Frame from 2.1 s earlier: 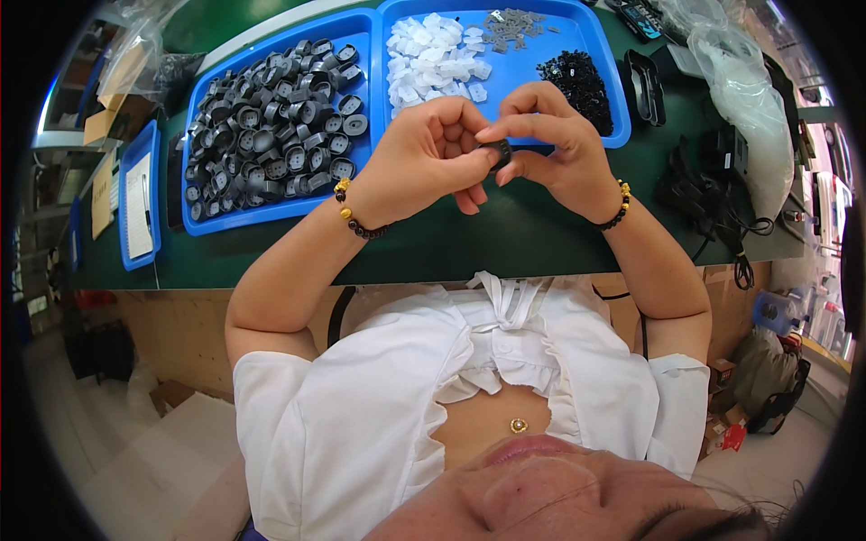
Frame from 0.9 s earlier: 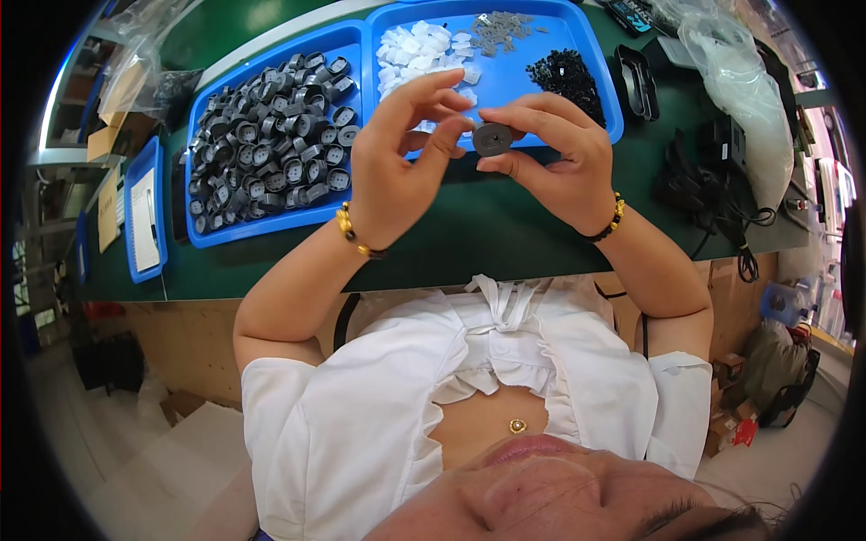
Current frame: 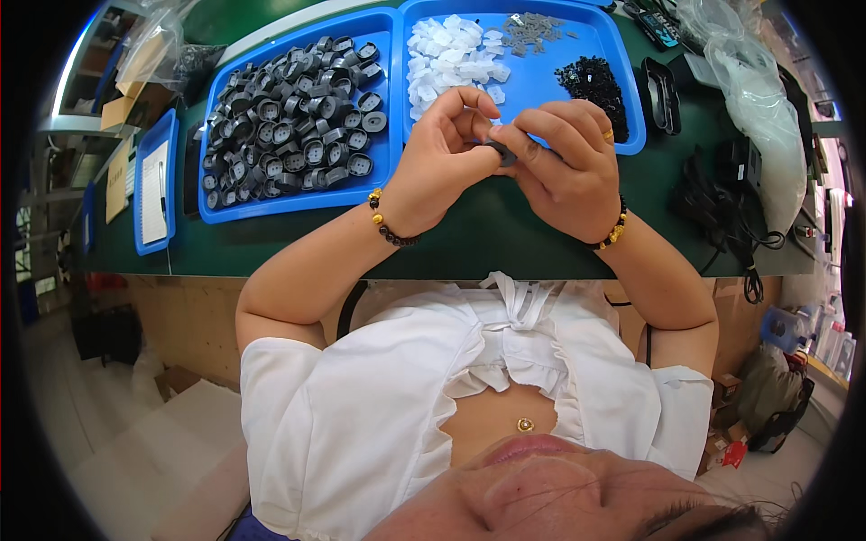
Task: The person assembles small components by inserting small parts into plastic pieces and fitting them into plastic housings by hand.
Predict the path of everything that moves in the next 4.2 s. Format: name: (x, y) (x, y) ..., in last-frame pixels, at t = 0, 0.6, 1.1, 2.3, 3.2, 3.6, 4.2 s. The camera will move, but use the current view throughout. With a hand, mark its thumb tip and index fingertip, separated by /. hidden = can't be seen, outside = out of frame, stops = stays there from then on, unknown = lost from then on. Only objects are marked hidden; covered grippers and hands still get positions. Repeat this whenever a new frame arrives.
round dark plastic housing: (502, 151) (511, 135) hidden hidden hidden hidden hidden
translucent white plastic piece: (497, 95) (497, 95) (497, 95) (495, 93) (515, 71) (550, 73) hidden
left hand: (500, 153)/(498, 115) (498, 132)/(479, 90) (364, 44)/(358, 39) outside outside outside (512, 107)/(508, 87)
right hand: (511, 162)/(504, 135) (510, 148)/(519, 119) (553, 70)/(554, 56) (502, 97)/(502, 83) (531, 87)/(522, 71) (557, 81)/(551, 67) (535, 117)/(527, 70)

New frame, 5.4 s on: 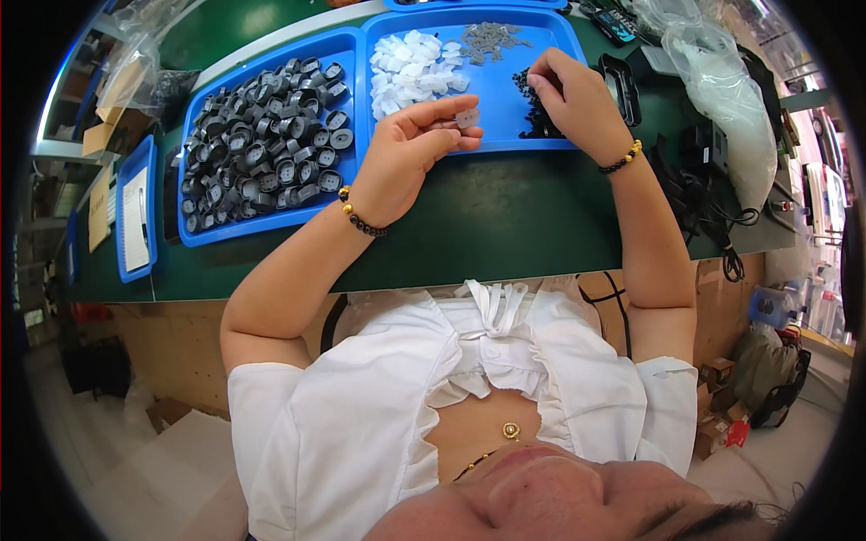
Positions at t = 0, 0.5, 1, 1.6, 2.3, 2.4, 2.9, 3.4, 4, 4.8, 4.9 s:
translucent white plastic piece: (467, 119) (471, 119) (468, 115) (463, 110) (473, 125) (475, 122) (461, 123) (444, 114) (447, 108) (473, 120) (474, 123)
small black pin: hidden hidden hidden (486, 112) (475, 126) (478, 126) (465, 126) (459, 118) (451, 109) (474, 120) (475, 123)
left hand: (457, 135)/(473, 104) (462, 123)/(475, 106) (473, 137)/(474, 130) (461, 120)/(471, 100) (465, 134)/(469, 107) (469, 137)/(470, 108) (460, 130)/(458, 104) (449, 120)/(453, 103) (447, 120)/(455, 99) (456, 124)/(472, 103) (457, 125)/(475, 104)
right hand: (538, 78)/(542, 77) (504, 112)/(492, 97) (495, 129)/(470, 108) (503, 117)/(504, 110) (494, 126)/(498, 121) (494, 127)/(499, 122) (482, 133)/(485, 125) (542, 49)/(541, 42) (515, 37)/(509, 27) (507, 120)/(494, 93) (508, 121)/(494, 89)

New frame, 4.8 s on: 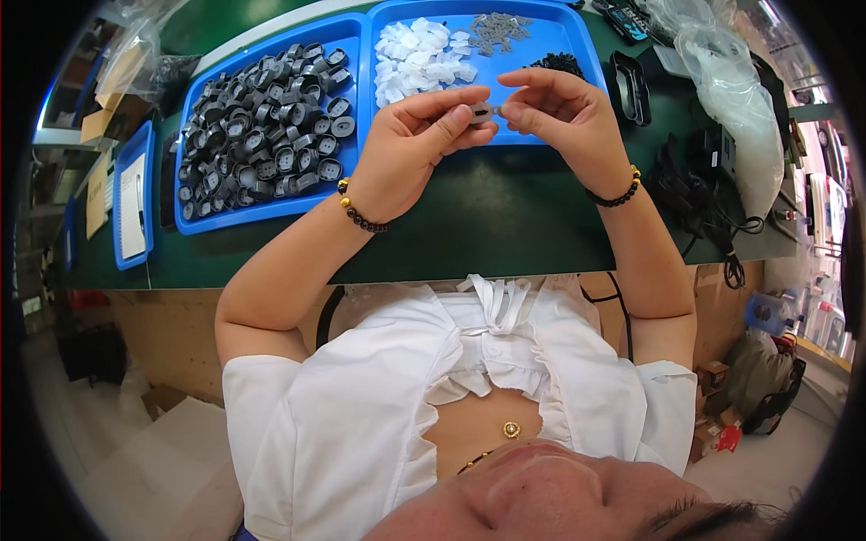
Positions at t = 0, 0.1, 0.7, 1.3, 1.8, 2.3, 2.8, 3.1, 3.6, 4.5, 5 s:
translucent white plastic piece: (480, 112) (482, 115) (484, 130) (487, 128) (481, 117) (476, 106) (470, 95) (484, 111) (485, 117) hidden hidden
tiny metal spring: (497, 110) (496, 113) (489, 132) hidden hidden hidden hidden hidden hidden hidden hidden
round dark plastic housing: hidden hidden hidden hidden hidden hidden (512, 65) (500, 117) (489, 118) (488, 139) (495, 150)
left hand: (463, 115)/(480, 94) (464, 116)/(483, 95) (471, 131)/(488, 113) (476, 130)/(488, 114) (480, 123)/(477, 107) (492, 136)/(493, 127) (460, 103)/(467, 82) (470, 117)/(479, 95) (471, 121)/(462, 109) (478, 137)/(479, 129) (487, 152)/(497, 138)
right hand: (515, 113)/(503, 85) (517, 114)/(503, 81) (501, 131)/(493, 92) (502, 125)/(493, 90) outside outside (518, 69)/(494, 41) (498, 124)/(489, 97) (496, 136)/(493, 102) (493, 155)/(484, 121) (500, 173)/(489, 135)

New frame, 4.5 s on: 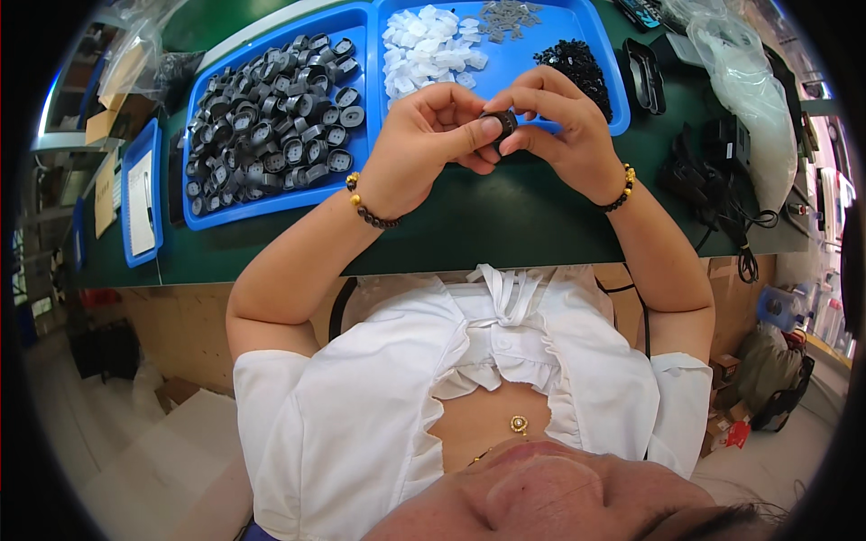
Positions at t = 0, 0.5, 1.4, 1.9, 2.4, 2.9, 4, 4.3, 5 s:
round dark plastic housing: (501, 127) (508, 139) (495, 137) (516, 110) (500, 113) hidden hidden hidden hidden
translucent white plastic piece: hidden hidden hidden hidden hidden (472, 112) (489, 100) (501, 118) hidden
left hand: (490, 125)/(491, 117) (500, 141)/(510, 126) (500, 141)/(506, 125) (489, 113)/(483, 66) (482, 114)/(480, 74) (373, 68)/(363, 65) (480, 109)/(494, 88) (484, 107)/(503, 100) (493, 113)/(494, 114)
right hand: (506, 143)/(496, 109) (513, 162)/(501, 123) (498, 159)/(492, 112) (507, 128)/(508, 72) (502, 126)/(492, 78) (551, 82)/(546, 64) (554, 83)/(556, 78) (520, 96)/(524, 91) (523, 102)/(521, 97)

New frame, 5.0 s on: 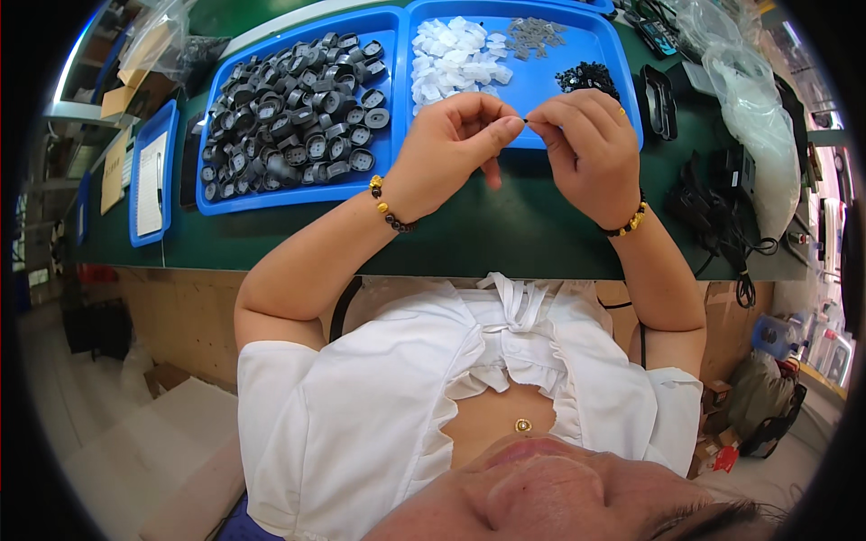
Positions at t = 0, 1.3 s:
left hand: (515, 129)/(515, 129) (506, 133)/(519, 112)

